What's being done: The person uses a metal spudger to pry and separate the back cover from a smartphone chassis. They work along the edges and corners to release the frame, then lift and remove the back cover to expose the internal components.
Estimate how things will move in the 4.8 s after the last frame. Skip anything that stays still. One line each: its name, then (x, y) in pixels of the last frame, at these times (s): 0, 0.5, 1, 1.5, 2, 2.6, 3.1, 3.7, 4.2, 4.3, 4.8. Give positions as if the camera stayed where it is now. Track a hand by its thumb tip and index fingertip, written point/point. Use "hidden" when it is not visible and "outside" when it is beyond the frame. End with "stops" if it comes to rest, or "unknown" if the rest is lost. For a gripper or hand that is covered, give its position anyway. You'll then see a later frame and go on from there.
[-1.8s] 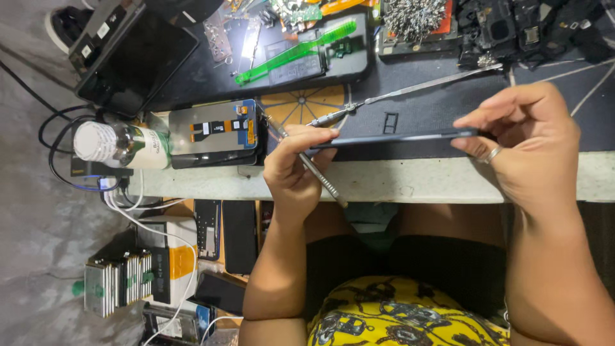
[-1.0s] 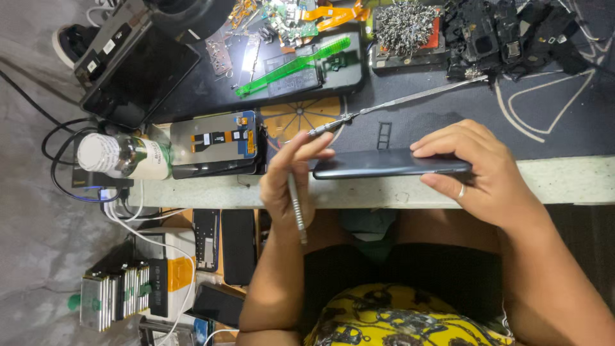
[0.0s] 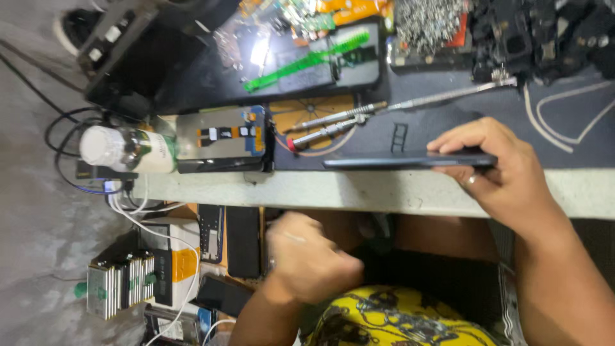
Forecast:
left hand: (368, 250)/(361, 251) (348, 230)/(336, 235) (349, 231)/(337, 231) (374, 242)/(360, 234) (324, 185)/(314, 183) (381, 85)/(387, 77) (267, 60)/(250, 64) (228, 68)/(227, 69) (215, 84)/(215, 86) (213, 80)/(214, 82) (226, 93)/(228, 88)
right hand: (440, 167)/(448, 150) (434, 169)/(447, 153) (435, 168)/(448, 153) (429, 171)/(445, 154) (446, 178)/(447, 160) (456, 183)/(447, 163) (442, 179)/(445, 159) (435, 174)/(441, 153) (441, 171)/(442, 152) (439, 168)/(441, 151) (430, 165)/(437, 150)

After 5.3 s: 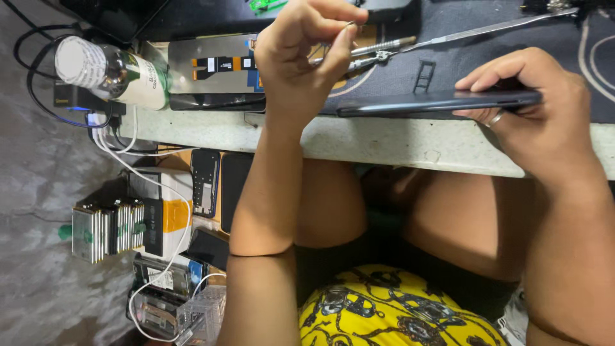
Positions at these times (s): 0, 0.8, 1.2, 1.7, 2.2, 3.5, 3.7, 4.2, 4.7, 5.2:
dark blue smartphone: (438, 104) (458, 69) (529, 57) (542, 59) (485, 49) (499, 60) (483, 78) (513, 74) (536, 102) (517, 97)
left hand: (352, 28)/(337, 34) (452, 40)/(463, 17) (527, 39)/(546, 20) (527, 47)/(557, 21) (491, 10)/outside (514, 71)/(546, 54) (501, 51)/(522, 29) (447, 5)/outside outside outside
right hand: (457, 106)/(481, 85) (482, 85)/(485, 62) (498, 86)/(501, 49) (497, 86)/(495, 47) (500, 94)/(492, 50) (499, 98)/(494, 53) (505, 97)/(494, 55) (568, 89)/(557, 44) (571, 105)/(582, 83) (569, 98)/(580, 93)

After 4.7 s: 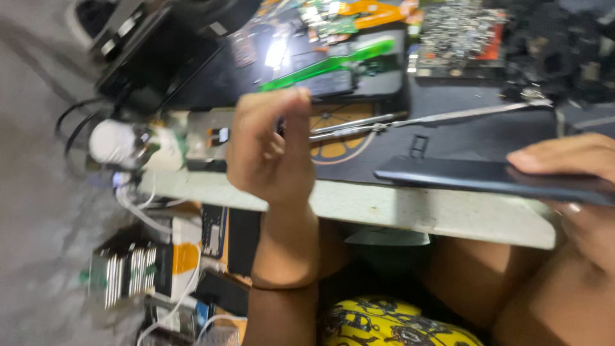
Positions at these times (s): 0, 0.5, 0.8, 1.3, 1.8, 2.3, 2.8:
dark blue smartphone: (495, 180) (482, 169) (486, 172) (496, 159) (471, 93) (404, 36) (401, 32)
left hand: (307, 98)/(294, 94) (240, 73)/(241, 67) (235, 70)/(234, 63) (236, 67)/(235, 59) (464, 107)/(433, 97) (398, 56)/(389, 45) (393, 51)/(385, 43)
right hand: (524, 184)/(528, 168) (524, 173)/(534, 169) (520, 174)/(534, 172) (529, 167)/(534, 157) (504, 81)/(480, 45) (451, 126)/(463, 113) (443, 154)/(434, 150)

